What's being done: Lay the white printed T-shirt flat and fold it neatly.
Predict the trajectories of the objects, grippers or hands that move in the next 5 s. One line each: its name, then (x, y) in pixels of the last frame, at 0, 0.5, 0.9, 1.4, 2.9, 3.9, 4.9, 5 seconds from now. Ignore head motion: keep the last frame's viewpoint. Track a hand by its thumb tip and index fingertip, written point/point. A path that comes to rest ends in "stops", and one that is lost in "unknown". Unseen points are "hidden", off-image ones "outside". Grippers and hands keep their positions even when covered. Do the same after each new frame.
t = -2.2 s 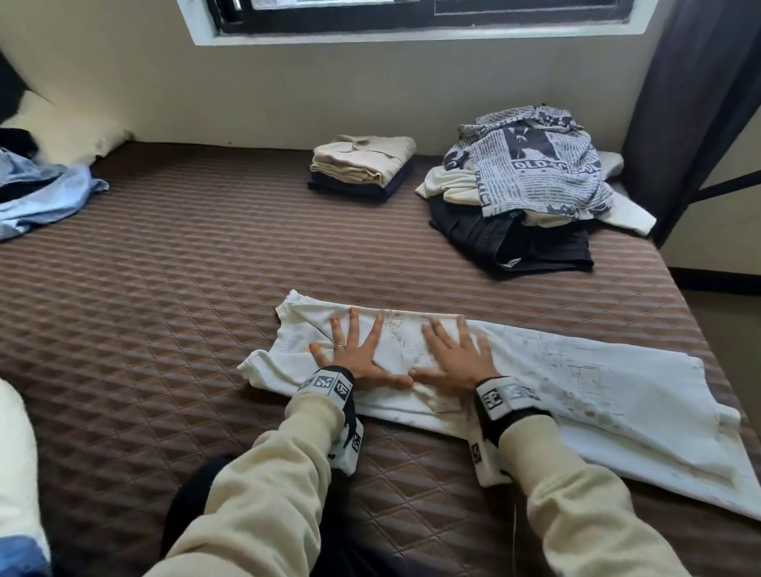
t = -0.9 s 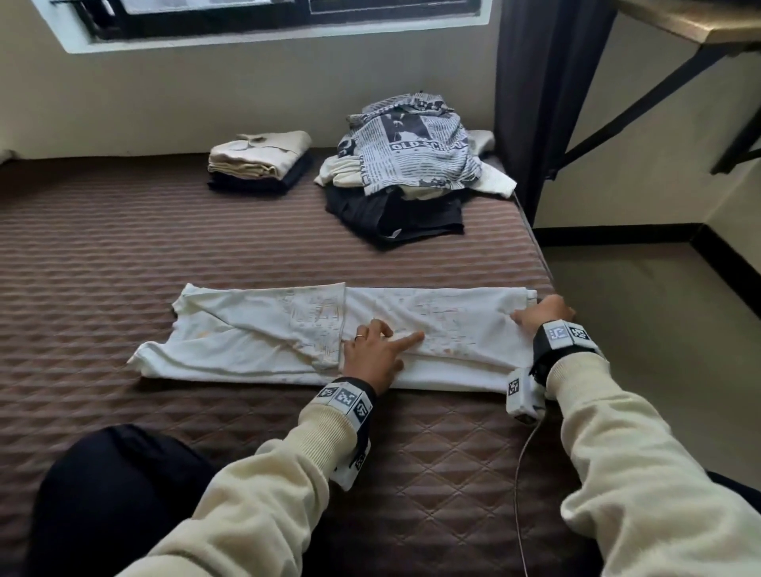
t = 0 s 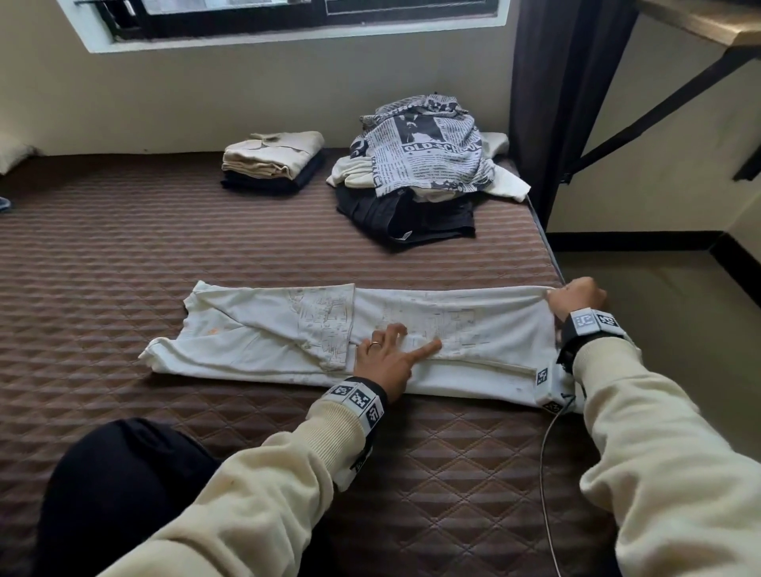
white printed T-shirt: (363, 338) (360, 340) (359, 340) (319, 327) (324, 328) (314, 329) (303, 330) (304, 330)
left hand: (398, 371)/(437, 337) (377, 373)/(447, 346) (387, 379)/(451, 358) (342, 288)/(360, 316) (343, 339)/(350, 332) (281, 306)/(274, 309) (289, 337)/(288, 306) (287, 336)/(285, 307)
right hand: (550, 296)/(563, 300) (511, 335)/(578, 331) (523, 336)/(538, 332) (366, 307)/(369, 296) (418, 313)/(432, 310) (338, 330)/(353, 312) (315, 344)/(336, 296) (328, 316)/(361, 283)

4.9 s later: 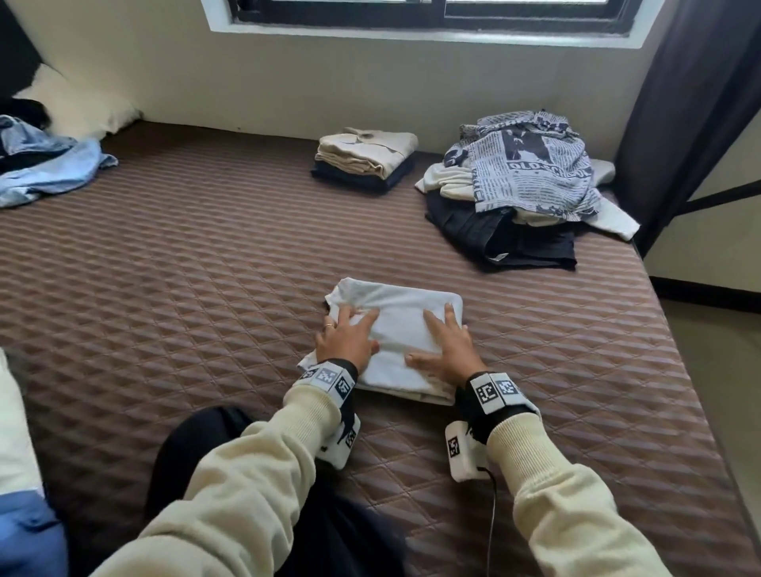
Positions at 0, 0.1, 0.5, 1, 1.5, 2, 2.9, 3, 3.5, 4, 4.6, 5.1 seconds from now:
white printed T-shirt: (390, 338) (393, 339) (389, 330) (465, 228) (460, 355) (458, 364) (460, 365) (456, 362) (458, 362) stops
left hand: (377, 343)/(378, 311) (375, 342)/(375, 311) (375, 346)/(385, 337) (437, 294)/(446, 282) (415, 355)/(407, 361) (398, 376)/(399, 385) (439, 295)/(414, 307) (429, 294)/(421, 298) (432, 284)/(409, 262) (409, 293)/(395, 283) (409, 334)/(399, 336) (423, 353)/(408, 364)
right hand: (405, 356)/(428, 310) (423, 331)/(460, 301) (408, 340)/(422, 337) (478, 300)/(469, 256) (494, 365)/(506, 355) (520, 393)/(519, 390) (503, 315)/(515, 330) (495, 315)/(513, 328) (503, 306)/(512, 303) (520, 342)/(529, 325) (516, 366)/(519, 373) (521, 375)/(523, 391)

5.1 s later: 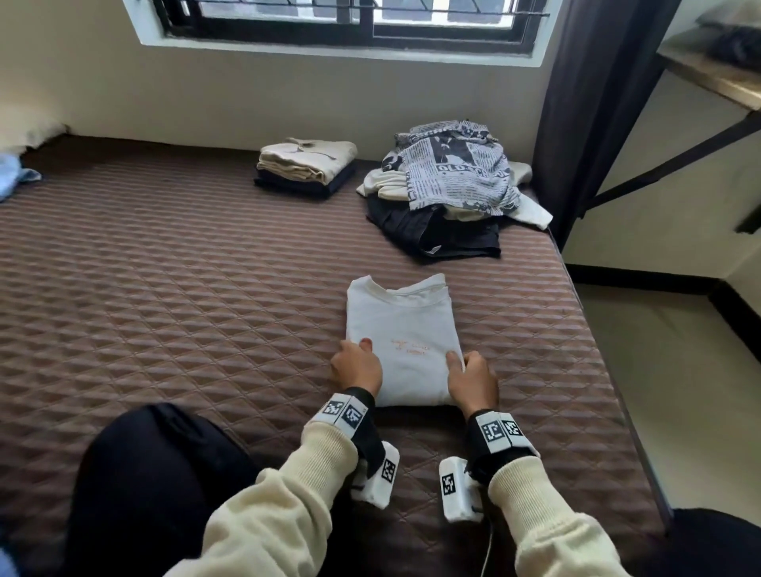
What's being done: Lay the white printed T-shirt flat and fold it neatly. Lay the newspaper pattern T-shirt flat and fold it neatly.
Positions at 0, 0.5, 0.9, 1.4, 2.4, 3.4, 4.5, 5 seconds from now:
white printed T-shirt: (402, 343) (401, 346) (402, 348) (412, 353) (412, 305) (276, 206) stops
left hand: (363, 339)/(351, 352) (348, 349)/(342, 365) (345, 361)/(333, 375) (383, 370)/(384, 388) (379, 300)/(383, 296) (249, 216)/(240, 218) (409, 197)/(410, 197) (434, 187)/(437, 182)
right hand: (453, 350)/(456, 366) (450, 368)/(456, 373) (468, 384)/(472, 387) (462, 373)/(472, 372) (444, 313)/(446, 299) (301, 207)/(315, 219) (473, 221)/(469, 223) (466, 212)/(477, 192)

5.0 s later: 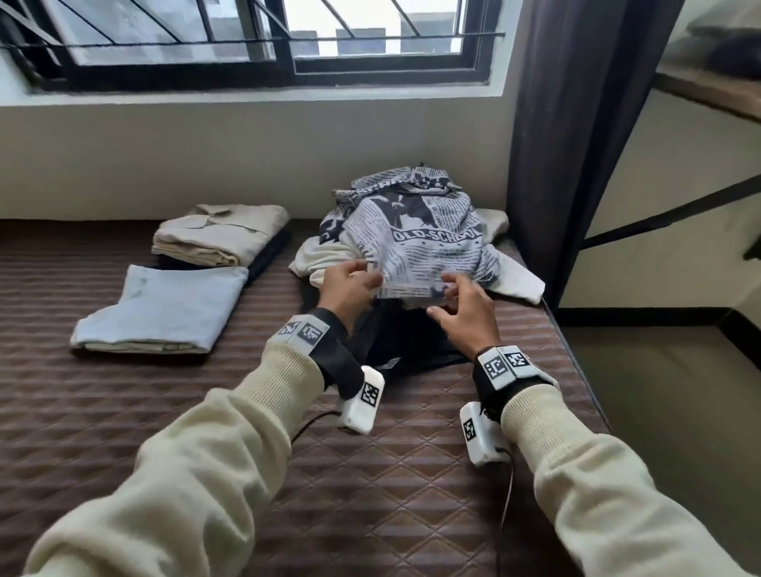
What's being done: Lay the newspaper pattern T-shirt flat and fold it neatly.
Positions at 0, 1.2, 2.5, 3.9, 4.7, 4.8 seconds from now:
newspaper pattern T-shirt: (414, 232) (360, 561) (350, 471) (364, 369) (372, 418) (362, 416)
left hand: (378, 280)/(381, 275) outside (146, 460)/(163, 376) outside outside unknown
right hand: (429, 309)/(441, 278) outside (510, 450)/(501, 388) (601, 461)/(590, 462) outside/(449, 546) (483, 555)/(498, 515)

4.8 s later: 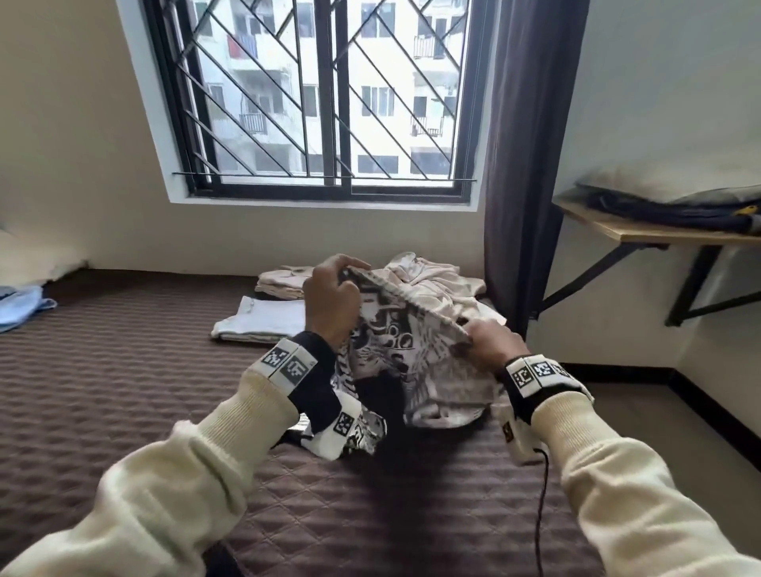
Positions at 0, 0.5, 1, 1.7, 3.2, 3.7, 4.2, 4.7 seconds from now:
newspaper pattern T-shirt: (398, 351) (384, 368) (360, 365) (377, 287) (412, 419) (401, 303) (405, 374) (413, 408)
left hand: (347, 288)/(373, 269) (424, 338)/(408, 321) (362, 306)/(357, 301) (305, 195)/(305, 187) (324, 391)/(313, 390) (319, 290)/(318, 295) (287, 445)/(314, 445) (343, 482)/(345, 475)
right hand: (449, 350)/(456, 347) (382, 286)/(377, 276) (393, 393)/(398, 395) (536, 231)/(536, 225) (501, 405)/(509, 407) (508, 311)/(502, 310) (559, 471)/(528, 451) (527, 456)/(543, 463)

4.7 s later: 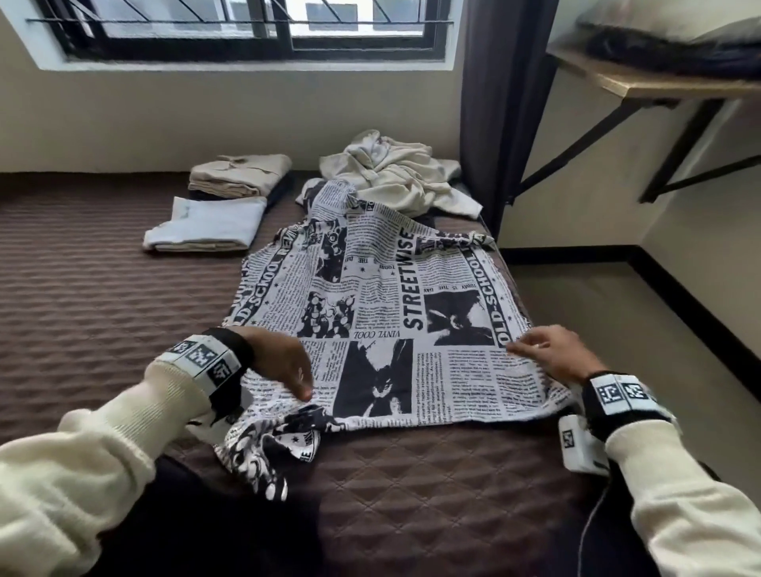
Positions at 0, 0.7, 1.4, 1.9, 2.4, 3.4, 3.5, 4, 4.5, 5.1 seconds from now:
newspaper pattern T-shirt: (380, 312) (380, 312) (376, 321) (369, 320) (368, 329) (378, 329) (378, 330) (375, 323) stops
left hand: (308, 397)/(311, 387) (362, 395)/(365, 382) (226, 336)/(214, 352) (180, 335)/(182, 347) (172, 416)/(181, 393) (338, 283)/(332, 261) (337, 283)/(332, 261) (339, 282)/(331, 262) (366, 362)/(363, 361) (370, 419)/(365, 415)
right hand: (500, 351)/(514, 354) (562, 376)/(560, 355) (312, 480)/(293, 421) (268, 469)/(269, 472) (435, 384)/(439, 380) (465, 252)/(481, 245) (471, 236)/(482, 234) (460, 250)/(460, 246) (426, 406)/(425, 393) (423, 430)/(428, 422)

